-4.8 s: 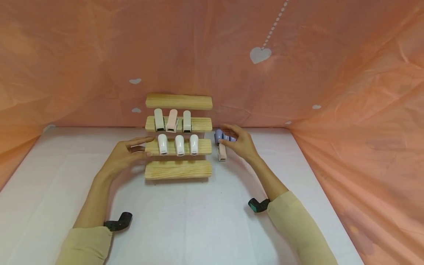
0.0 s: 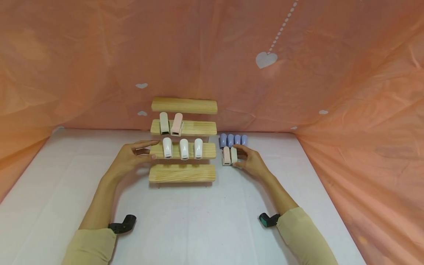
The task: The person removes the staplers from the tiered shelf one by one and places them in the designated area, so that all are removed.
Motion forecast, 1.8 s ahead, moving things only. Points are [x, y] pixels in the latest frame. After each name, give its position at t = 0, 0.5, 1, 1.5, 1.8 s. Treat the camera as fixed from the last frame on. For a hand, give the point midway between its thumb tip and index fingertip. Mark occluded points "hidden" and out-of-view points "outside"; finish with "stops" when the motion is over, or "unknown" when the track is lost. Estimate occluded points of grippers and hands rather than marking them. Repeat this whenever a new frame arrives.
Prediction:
right hand: [230, 155] [233, 150] [227, 137] [214, 130] [202, 127]

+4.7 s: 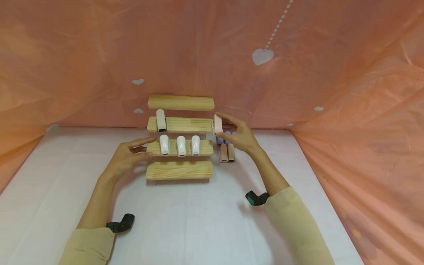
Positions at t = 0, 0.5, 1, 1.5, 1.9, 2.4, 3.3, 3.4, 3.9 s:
pink mini stapler: [218, 124] [230, 133] [239, 141] [240, 149] [238, 152] [238, 152] [238, 156] stops
right hand: [213, 124] [228, 132] [236, 141] [238, 149] [235, 152] [235, 152] [222, 133] [218, 131] [202, 125]

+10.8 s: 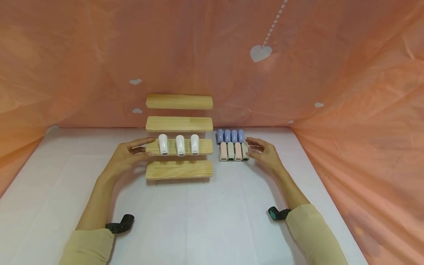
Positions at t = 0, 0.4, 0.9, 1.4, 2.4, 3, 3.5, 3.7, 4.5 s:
white mini stapler: [195, 144] [195, 144] [195, 144] [195, 144] [195, 145] [212, 146] [223, 149] [226, 152] [229, 165]
right hand: [245, 146] [237, 142] [223, 143] [207, 145] [190, 145] [208, 145] [219, 149] [223, 153] [226, 165]

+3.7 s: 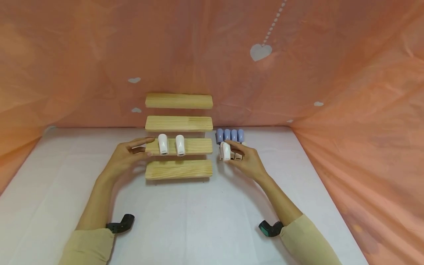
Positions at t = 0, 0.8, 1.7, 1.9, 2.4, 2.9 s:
white mini stapler: [226, 152] [229, 164] [230, 168] stops
right hand: [223, 152] [226, 164] [226, 167] [227, 163] [220, 153] [205, 146]

